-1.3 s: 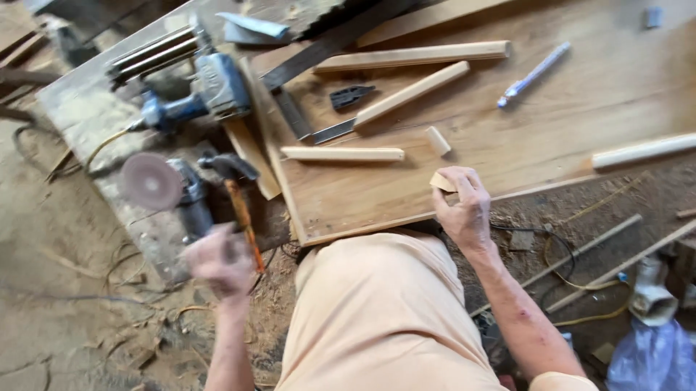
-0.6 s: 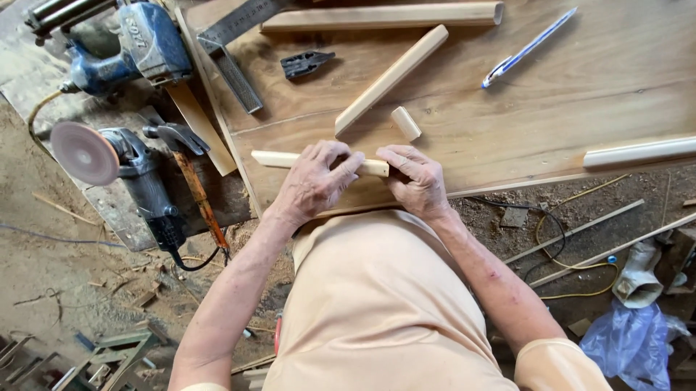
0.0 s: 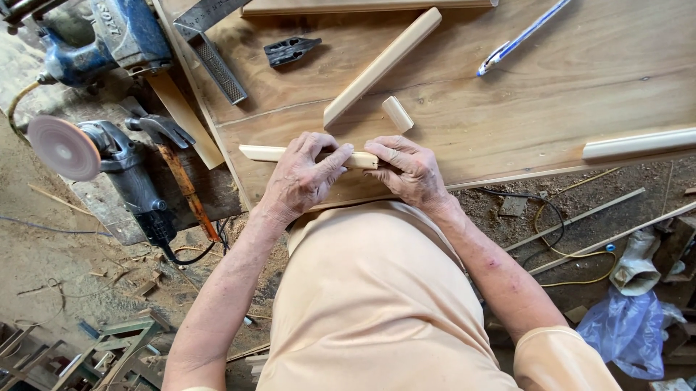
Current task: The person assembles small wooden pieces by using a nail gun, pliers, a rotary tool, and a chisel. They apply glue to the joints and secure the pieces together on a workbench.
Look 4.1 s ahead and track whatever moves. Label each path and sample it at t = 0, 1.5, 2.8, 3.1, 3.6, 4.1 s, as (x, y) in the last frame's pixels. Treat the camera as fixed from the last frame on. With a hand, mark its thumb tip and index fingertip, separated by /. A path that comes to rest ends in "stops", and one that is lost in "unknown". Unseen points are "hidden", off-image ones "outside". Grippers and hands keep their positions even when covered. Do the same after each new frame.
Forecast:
long mitred wooden strip: (309, 156) (310, 156) (238, 172) (233, 165) (226, 171) (228, 172)
short wooden block: (385, 164) (385, 164) (278, 185) (286, 192) (259, 198) (268, 194)
left hand: (347, 165)/(354, 147) (344, 164)/(355, 148) (260, 192)/(249, 170) (256, 194)/(248, 193) (249, 192)/(248, 196) (57, 146)/(58, 132)
right hand: (366, 167)/(367, 147) (367, 168)/(365, 146) (276, 200)/(267, 180) (283, 201)/(274, 186) (256, 200)/(229, 187) (266, 200)/(245, 180)

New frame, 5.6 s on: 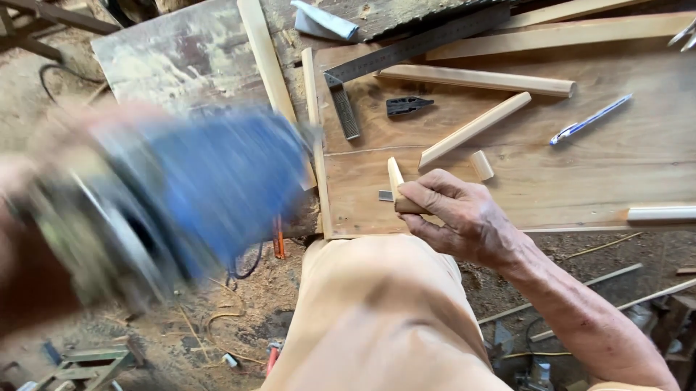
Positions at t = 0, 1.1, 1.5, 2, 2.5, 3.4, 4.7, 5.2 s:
long mitred wooden strip: (396, 179) (403, 176) (402, 176) (402, 175) (402, 177) (412, 210) (456, 260) (517, 240)
short wooden block: (410, 205) hidden hidden hidden hidden (482, 221) (505, 260) (560, 198)
blue pneumatic nail gun: (169, 201) (355, 259) (354, 263) (356, 266) (364, 271) (188, 36) (212, 88) (212, 88)
left hand: (172, 242)/(181, 129) (293, 278)/(320, 230) (293, 275)/(324, 239) (282, 282)/(293, 250) (278, 290)/(296, 252) (185, 57)/(200, 15) (445, 257)/(467, 252) (497, 250)/(505, 231)
right hand: (402, 209)/(393, 195) (401, 219)/(390, 193) (402, 215)/(390, 195) (400, 221)/(388, 196) (399, 219)/(389, 200) (464, 235)/(466, 203) (523, 305)/(528, 268) (578, 230)/(564, 179)

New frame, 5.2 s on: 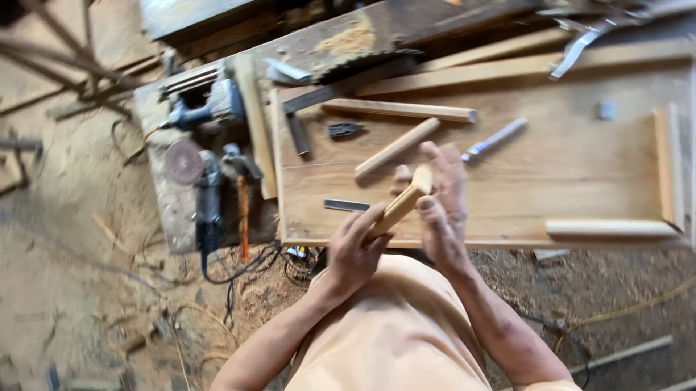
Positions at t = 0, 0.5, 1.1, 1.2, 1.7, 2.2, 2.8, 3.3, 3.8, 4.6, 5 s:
long mitred wooden strip: (394, 214) (396, 231) (356, 226) (357, 227) (344, 214) (342, 213) (334, 227) (324, 211) (361, 195) (420, 170) (400, 152)
short wooden block: (423, 179) (363, 184) (327, 191) (327, 192) (326, 192) (327, 192) (323, 216) (308, 215) (325, 184) (451, 151) (426, 131)
claw hammer with orange handle: (241, 195) (239, 185) (267, 200) (271, 200) (276, 204) (282, 214) (253, 200) (256, 206) stops
white glue bottle: hidden hidden hidden hidden hidden hidden hidden hidden outside outside (332, 162)
left hand: (390, 231)/(383, 206) (256, 206)/(244, 201) (267, 225)/(275, 209) (268, 225)/(276, 209) (268, 224)/(278, 210) (267, 225)/(279, 213) (256, 204)/(248, 193) (296, 235)/(296, 217) (315, 204)/(315, 195) outside (350, 190)/(342, 154)
right hand: (427, 198)/(424, 163) (366, 198)/(367, 203) (329, 194)/(329, 203) (328, 194)/(329, 204) (327, 196)/(330, 207) (327, 195)/(328, 206) (326, 231)/(320, 220) (319, 231)/(312, 223) (329, 209)/(325, 201) (430, 165)/(430, 166) (406, 153)/(408, 140)

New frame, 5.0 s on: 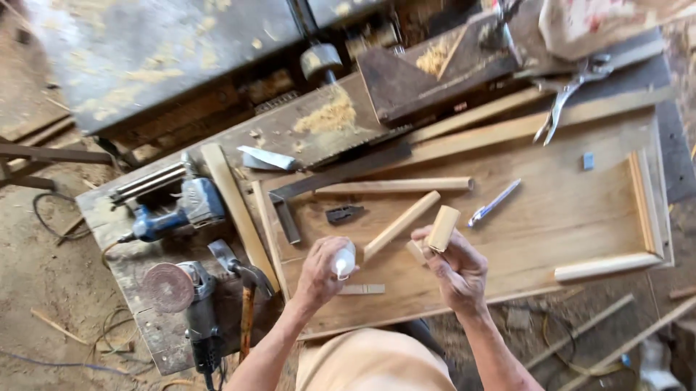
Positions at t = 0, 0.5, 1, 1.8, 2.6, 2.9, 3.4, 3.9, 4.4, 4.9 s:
long mitred wooden strip: (420, 252) (448, 274) (444, 214) hidden hidden hidden hidden hidden hidden hidden
short wooden block: (442, 228) (489, 257) (472, 204) outside outside outside outside outside outside (440, 348)
white glue bottle: (343, 261) (344, 258) (344, 258) (344, 258) (344, 258) (344, 258) (344, 258) (344, 258) (344, 258) (341, 277)
left hand: (359, 274)/(345, 241) (336, 12)/outside outside outside outside outside outside outside (323, 349)/(320, 341) (359, 277)/(338, 258)
right hand: (425, 251)/(425, 240) (462, 270)/(459, 264) (447, 219)/(444, 210) outside outside outside outside outside outside (426, 375)/(425, 359)

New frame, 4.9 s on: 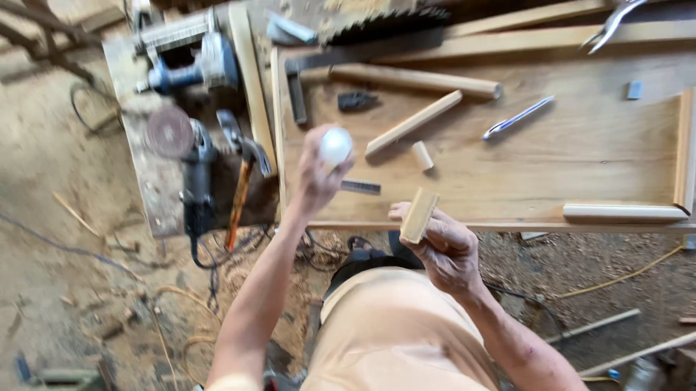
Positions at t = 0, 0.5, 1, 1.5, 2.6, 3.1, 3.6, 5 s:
long mitred wooden strip: hidden (378, 168) hidden hidden (391, 170) (368, 165) (349, 162) (370, 202)
short wooden block: (419, 215) (386, 145) (372, 127) (369, 125) (406, 139) (354, 163) (338, 147) (347, 179)
white glue bottle: (335, 148) (267, 225) (261, 209) (256, 203) (315, 177) (311, 172) (307, 166) (223, 265)
left hand: (354, 158)/(335, 128) (286, 247)/(265, 201) (276, 226)/(264, 178) (270, 219)/(261, 172) (328, 183)/(309, 158) (321, 188)/(302, 163) (315, 170)/(313, 168) (244, 276)/(216, 234)
right hand: (398, 240)/(401, 222) (375, 172)/(373, 162) (364, 157)/(365, 144) (360, 154)/(360, 141) (369, 154)/(382, 153) (332, 178)/(332, 163) (327, 170)/(326, 162) (343, 197)/(344, 190)

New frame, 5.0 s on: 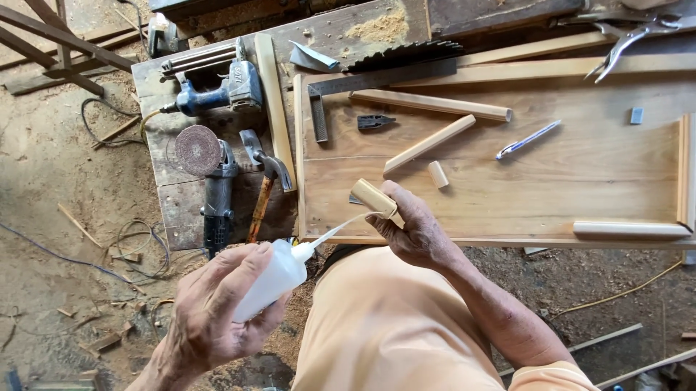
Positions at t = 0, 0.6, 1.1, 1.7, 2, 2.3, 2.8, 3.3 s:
long mitred wooden strip: (396, 219) (396, 220) (392, 216) (390, 214) (410, 205) hidden hidden hidden
short wooden block: (374, 198) (374, 198) (369, 195) (366, 191) (396, 179) (437, 171) (442, 172) (431, 169)
white glue bottle: (269, 279) (277, 273) (276, 268) (274, 263) (277, 217) (307, 203) (261, 187) (250, 187)
left hand: (285, 290)/(264, 250) (286, 281)/(280, 245) (282, 281)/(279, 244) (279, 277)/(277, 238) (277, 253)/(281, 186) (307, 240)/(309, 173) (299, 198)/(286, 176) (281, 196)/(252, 161)
right hand: (370, 214)/(371, 208) (369, 215)/(363, 204) (365, 210)/(361, 202) (363, 206)/(373, 209) (382, 195)/(386, 190) (420, 186)/(425, 179) (428, 191)/(429, 185) (419, 188)/(416, 180)

